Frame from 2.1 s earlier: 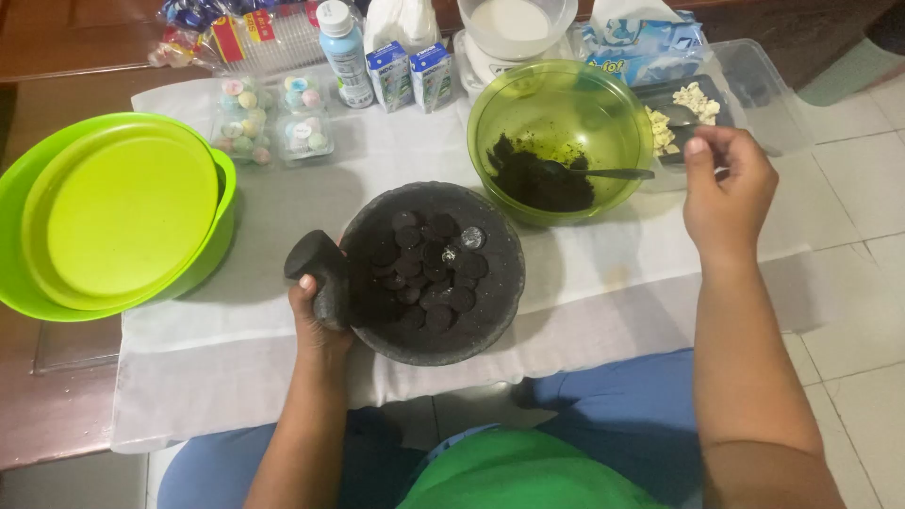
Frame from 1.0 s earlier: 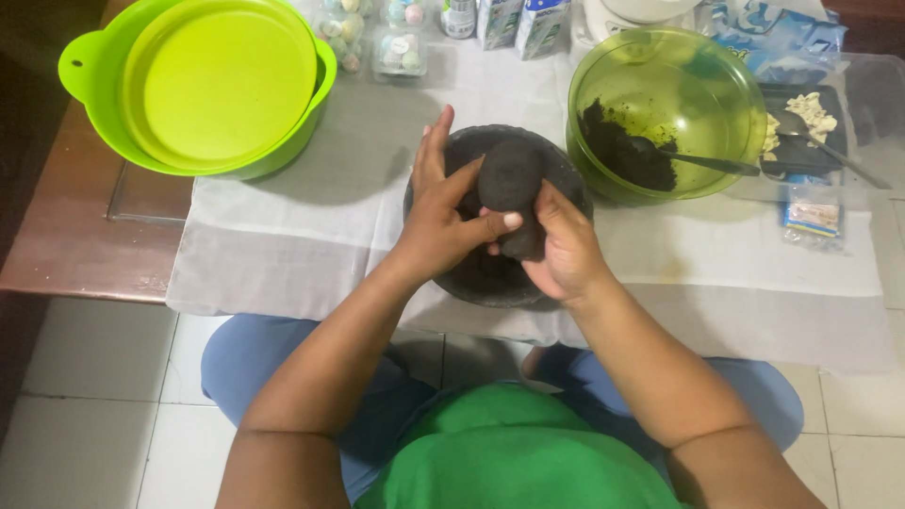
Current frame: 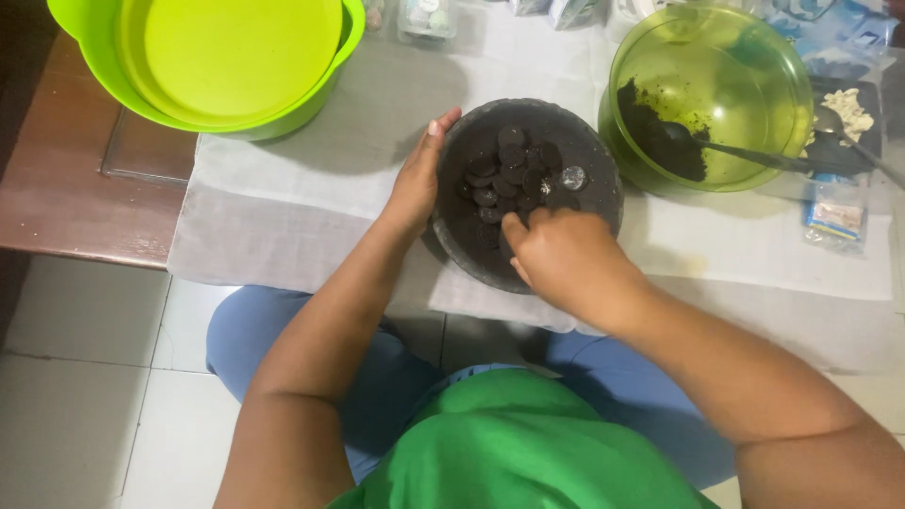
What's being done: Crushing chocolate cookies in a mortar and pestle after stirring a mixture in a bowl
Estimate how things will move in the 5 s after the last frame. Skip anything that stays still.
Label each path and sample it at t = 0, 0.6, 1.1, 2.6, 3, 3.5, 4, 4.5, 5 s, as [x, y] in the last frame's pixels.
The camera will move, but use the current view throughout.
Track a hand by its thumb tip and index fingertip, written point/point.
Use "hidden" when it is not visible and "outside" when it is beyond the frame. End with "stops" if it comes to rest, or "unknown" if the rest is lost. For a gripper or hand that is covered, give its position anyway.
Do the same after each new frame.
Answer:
dark stone pestle: [532, 238] [528, 232] [490, 222] [492, 209] [483, 212] [569, 224] [530, 229] [560, 198] [567, 218]
left hand: [438, 124]/[462, 109] [427, 133]/[454, 112] [414, 130]/[456, 106] [414, 129]/[459, 107] [420, 129]/[459, 110] [419, 127]/[462, 109] [416, 126]/[460, 108] stops
right hand: [525, 262]/[520, 220] [529, 250]/[527, 207] [487, 245]/[485, 210] [488, 221]/[488, 188] [484, 222]/[479, 193] [572, 243]/[568, 203] [532, 244]/[527, 211] [566, 212]/[562, 174] [566, 227]/[567, 200]

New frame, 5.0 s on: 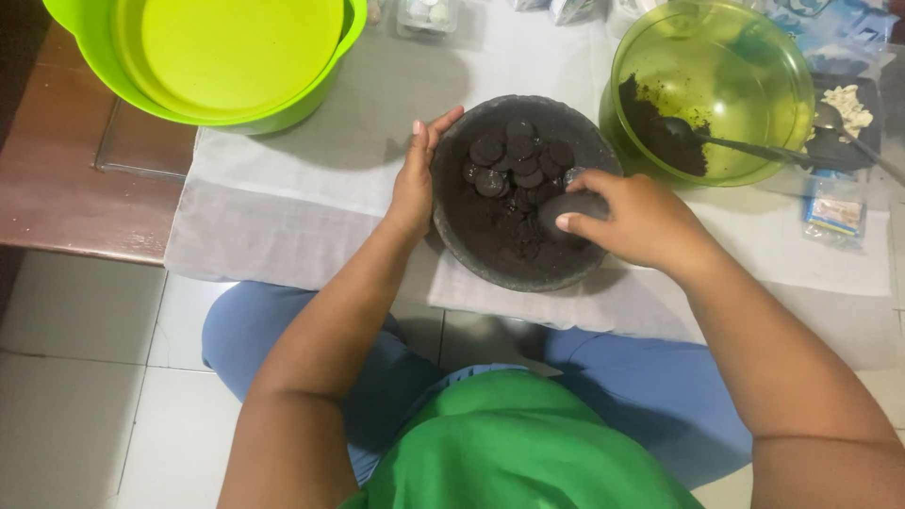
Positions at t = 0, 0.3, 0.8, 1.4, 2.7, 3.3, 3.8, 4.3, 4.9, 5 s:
dark stone pestle: [571, 216] [538, 220] [530, 218] [509, 213] [523, 209] [594, 183] [530, 224] [544, 184] [532, 196] [524, 209]
right hand: [571, 225]/[571, 198] [542, 236]/[536, 202] [533, 241]/[539, 201] [506, 230]/[512, 197] [520, 224]/[519, 190] [591, 183]/[595, 162] [529, 233]/[530, 205] [542, 194]/[544, 165] [528, 210]/[533, 184] [522, 222]/[526, 192]

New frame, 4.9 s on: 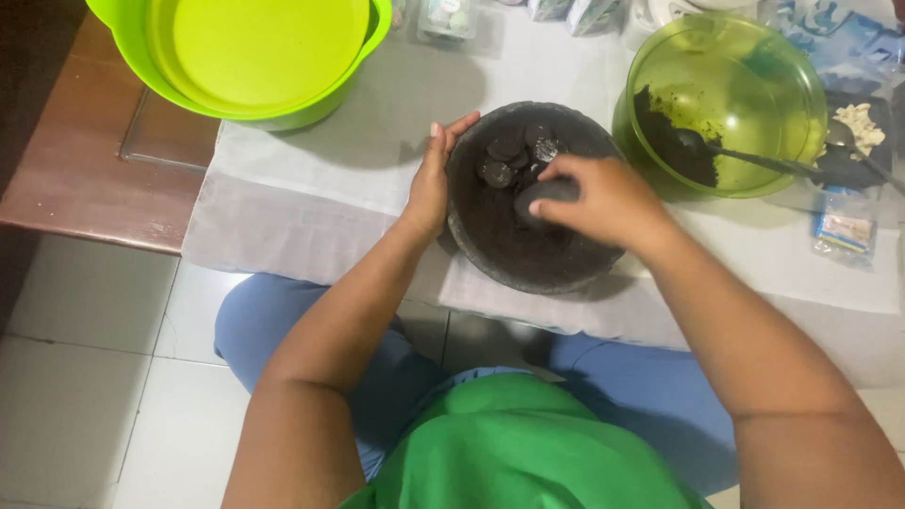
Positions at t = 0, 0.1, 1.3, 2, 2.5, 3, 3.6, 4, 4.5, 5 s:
dark stone pestle: [546, 201] [537, 213] [568, 208] [527, 241] [499, 212] [576, 210] [603, 203] [538, 224] [523, 208] [525, 241]
right hand: [542, 214]/[547, 188] [535, 226]/[539, 196] [574, 222]/[567, 184] [527, 261]/[529, 231] [499, 218]/[495, 193] [579, 222]/[574, 187] [604, 211]/[602, 189] [537, 238]/[540, 207] [520, 216]/[523, 186] [523, 252]/[517, 220]

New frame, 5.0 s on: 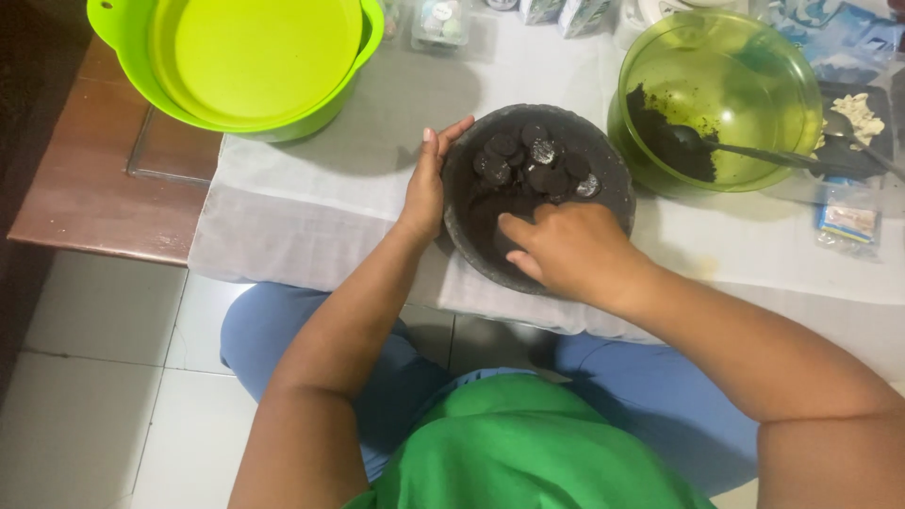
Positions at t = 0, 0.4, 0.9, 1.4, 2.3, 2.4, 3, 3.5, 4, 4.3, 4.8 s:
dark stone pestle: [522, 245] [580, 206] [614, 201] [620, 200] [564, 244] [566, 243] [540, 218] [556, 179] [535, 187] [522, 188] [532, 202]
dark stone mortar: [537, 198] [535, 198] [534, 195] [535, 195] [532, 198] [531, 196] [525, 181] stops
left hand: [424, 130]/[473, 114] [426, 130]/[472, 115] [434, 130]/[462, 130] [430, 142]/[457, 128] [441, 56]/[512, 98] [444, 58]/[509, 96] [433, 122]/[438, 106] [434, 132]/[436, 113] [421, 130]/[433, 115] [416, 130]/[436, 116] [414, 133]/[436, 120]
right hand: [520, 255]/[513, 223] [584, 210]/[602, 184] [608, 207]/[650, 186] [619, 196]/[640, 171] [544, 263]/[581, 231] [548, 261]/[583, 230] [536, 241]/[548, 198] [559, 192]/[564, 158] [537, 194]/[535, 169] [518, 186]/[518, 169] [539, 209]/[535, 179]

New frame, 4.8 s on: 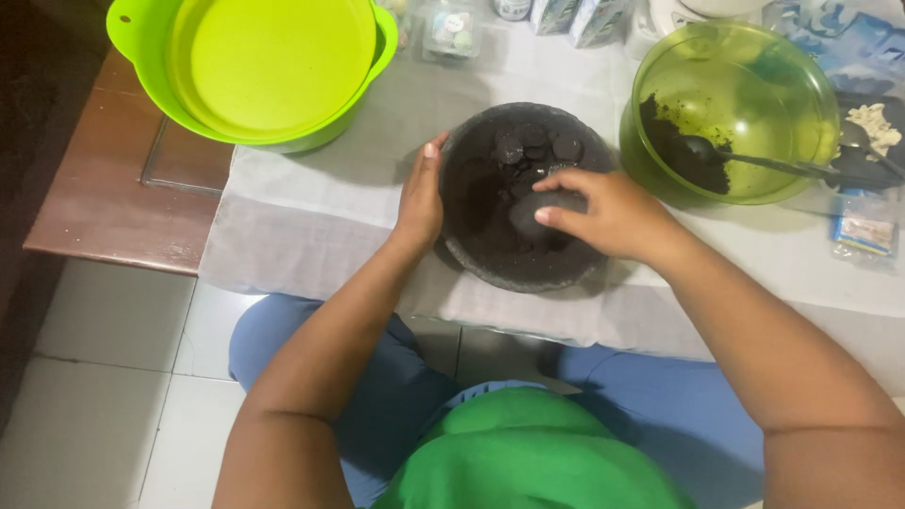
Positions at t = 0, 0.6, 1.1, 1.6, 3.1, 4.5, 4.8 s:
dark stone pestle: [543, 215] [514, 201] [511, 181] [510, 191] [509, 234] [531, 233] [546, 211]
right hand: [550, 223]/[546, 193] [512, 207]/[513, 182] [512, 183]/[509, 161] [514, 190]/[510, 169] [510, 252]/[503, 222] [533, 251]/[524, 218] [549, 221]/[549, 189]

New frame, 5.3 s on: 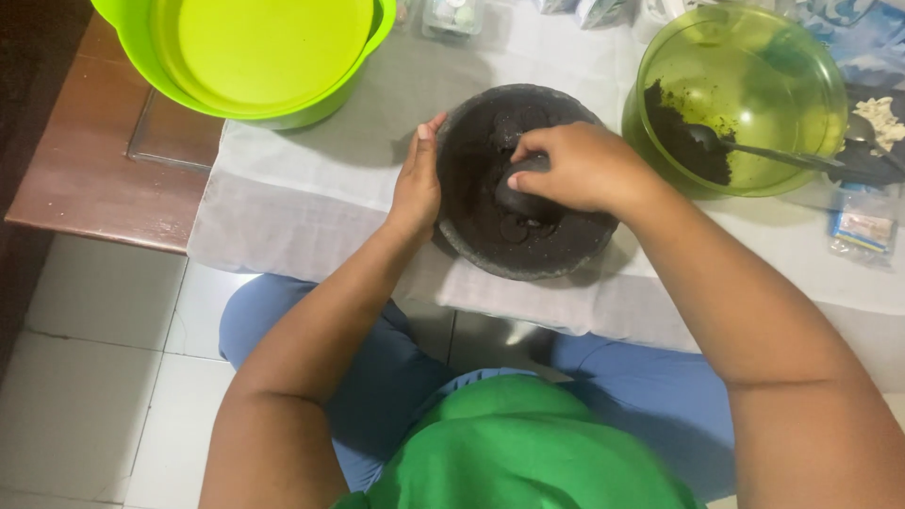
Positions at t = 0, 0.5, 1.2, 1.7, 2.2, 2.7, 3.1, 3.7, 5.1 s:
dark stone pestle: [526, 188] [515, 194] [510, 215] [509, 165] [486, 172] [511, 224] [530, 229] [481, 186] [560, 193]
right hand: [519, 183]/[522, 168] [518, 202]/[523, 173] [513, 230]/[513, 204] [513, 163]/[509, 142] [484, 169]/[485, 153] [507, 235]/[498, 205] [534, 240]/[528, 210] [484, 191]/[480, 167] [554, 188]/[556, 171]

